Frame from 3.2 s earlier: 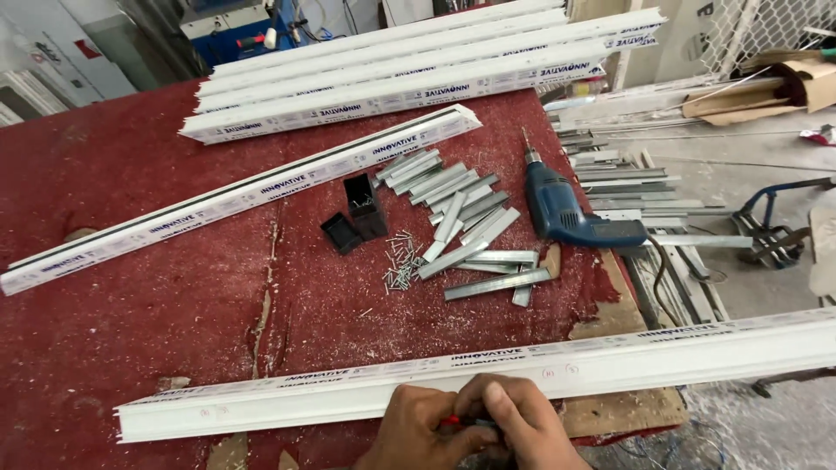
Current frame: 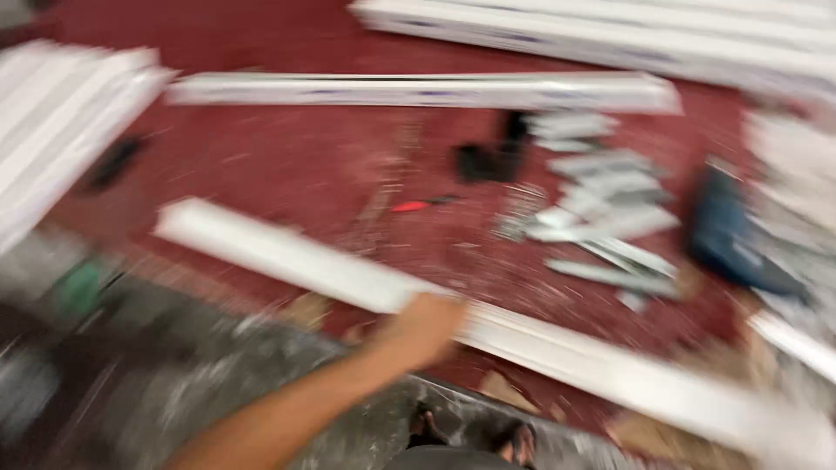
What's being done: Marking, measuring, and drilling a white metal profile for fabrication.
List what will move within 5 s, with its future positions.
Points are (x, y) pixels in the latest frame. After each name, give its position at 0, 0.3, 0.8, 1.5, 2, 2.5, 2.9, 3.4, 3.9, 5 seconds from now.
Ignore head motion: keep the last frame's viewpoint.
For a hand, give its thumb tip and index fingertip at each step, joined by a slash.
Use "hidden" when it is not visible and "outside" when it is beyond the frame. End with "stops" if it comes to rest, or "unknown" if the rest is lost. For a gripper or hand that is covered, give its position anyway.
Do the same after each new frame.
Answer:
long white profile with red marks: (483, 326) (453, 304) (512, 336) (538, 352) (455, 322) (460, 321) (460, 321) (460, 321) (460, 321) (421, 307)
long grey metal strip: (611, 278) (611, 278) (611, 278) (611, 278) (611, 278) (611, 278) (636, 281) (640, 285) (720, 335) (709, 403)
short galvanized steel channel: hidden (415, 307) (485, 349) (580, 380) (498, 350) (604, 288) (595, 279) (596, 278) (642, 280) (603, 282)
left hand: (444, 334)/(449, 321) (412, 323)/(421, 276) (508, 365)/(487, 305) (602, 402)/(582, 342) (518, 372)/(502, 317) (590, 297)/(602, 272) (575, 290)/(578, 272) (579, 282)/(583, 267) (670, 292)/(645, 298) (695, 403)/(652, 355)
right hand: outside/(818, 365) outside outside outside outside/(783, 445) outside/(826, 428) (833, 439)/(802, 410) outside/(805, 379) (820, 378)/(790, 362) (810, 435)/(785, 437)

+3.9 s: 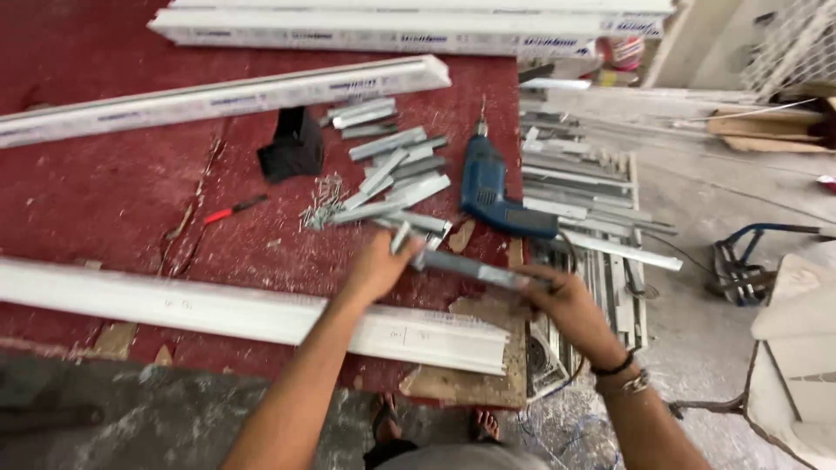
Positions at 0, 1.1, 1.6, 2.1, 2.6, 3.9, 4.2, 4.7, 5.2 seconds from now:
long white profile with red marks: (248, 313) (194, 307) (222, 307) (280, 321) (273, 322) (254, 322) stops
long grey metal strip: (470, 269) (471, 330) (473, 327) (464, 338) (462, 340) (521, 345) (513, 346) stops
short galvanized steel channel: (400, 238) (365, 246) stops
left hand: (420, 242)/(415, 252) (420, 331)/(396, 300) (417, 333)/(396, 300) (421, 340)/(400, 308) (423, 344)/(400, 309) (375, 329)/(354, 305) stops
right hand: (521, 285)/(511, 277) (520, 333)/(514, 340) (521, 328)/(514, 332) (514, 338)/(505, 341) (518, 344)/(512, 335) (551, 352)/(541, 346) (525, 348)/(517, 340) (508, 345)/(506, 341) (522, 341)/(511, 337)

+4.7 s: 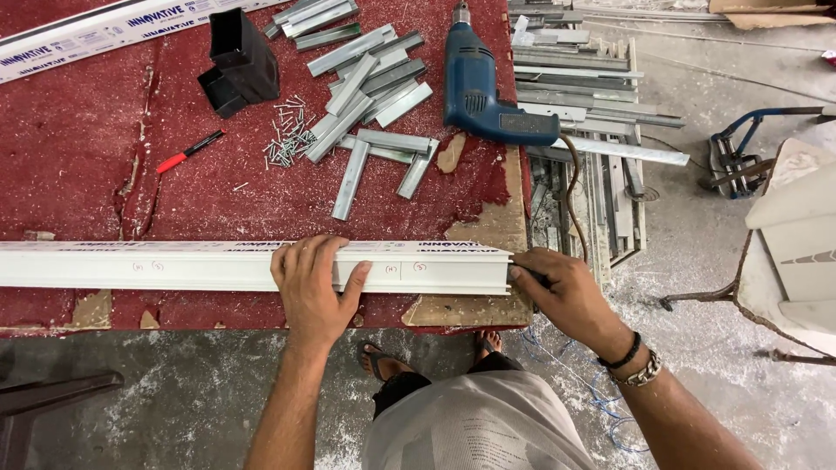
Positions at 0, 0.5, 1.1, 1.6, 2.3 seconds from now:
long white profile with red marks: (244, 266) (243, 263) (197, 254) stops
blue electric drill: (475, 86) (475, 86) (475, 86) (475, 86) (455, 88)
long grey metal strip: (511, 273) (516, 271) (558, 230) (373, 161) (323, 139)
left hand: (368, 265)/(342, 241) (368, 263)/(341, 240) (298, 207)/(292, 203) (288, 145)/(280, 120) (251, 124)/(256, 117)
right hand: (514, 273)/(510, 269) (528, 268)/(515, 264) (620, 240)/(604, 237) (379, 135)/(392, 120) (429, 136)/(446, 44)

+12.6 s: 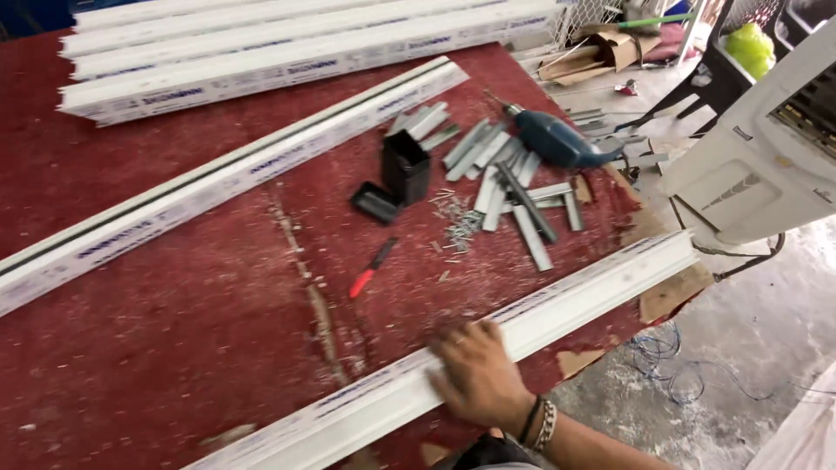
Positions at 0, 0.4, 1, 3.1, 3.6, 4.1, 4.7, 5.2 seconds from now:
long white profile with red marks: (438, 369) (448, 376) (370, 419) (384, 454) (437, 454) (500, 433) (498, 436) (522, 412)
short galvanized steel channel: (532, 238) (532, 238) (532, 238) (532, 238) (532, 238) (532, 238) (548, 268) (709, 246)
right hand: (430, 375)/(432, 342) (534, 354)/(513, 298) (619, 289)/(616, 231) (580, 338)/(563, 294) (592, 365)/(569, 309) (536, 204)/(528, 193) (522, 264)/(503, 268) (689, 249)/(680, 232)

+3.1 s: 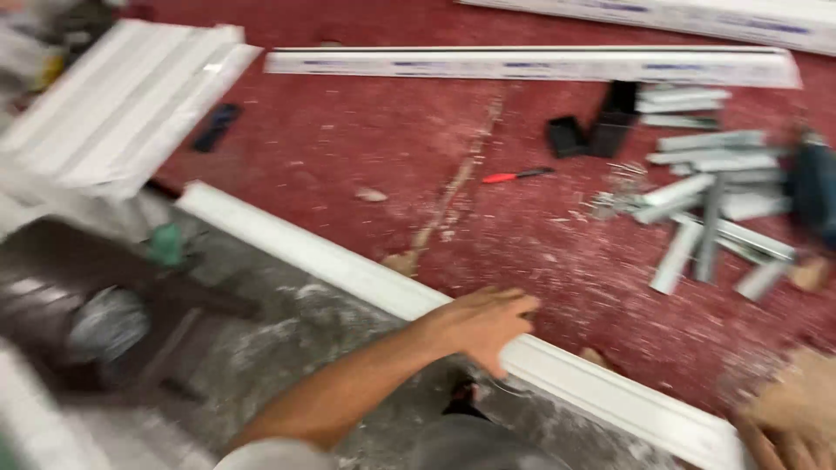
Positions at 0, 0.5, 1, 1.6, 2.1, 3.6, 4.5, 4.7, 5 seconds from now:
long white profile with red marks: (438, 311) (460, 332) (506, 356) (501, 352) (538, 366) (557, 385) (515, 358) (494, 346) (463, 333)
short galvanized steel channel: (675, 257) (675, 257) (675, 257) (694, 298) outside hidden hidden hidden hidden
left hand: (495, 375)/(516, 336) (487, 373)/(487, 312) (652, 454)/(634, 366) (689, 469)/(663, 383) (681, 465)/(672, 383) (659, 464)/(650, 383) (677, 459)/(654, 376) stops
right hand: (705, 459)/(733, 401) (662, 442)/(699, 382) (780, 254)/(782, 237) (686, 293)/(659, 281) outside outside outside outside outside/(807, 461)

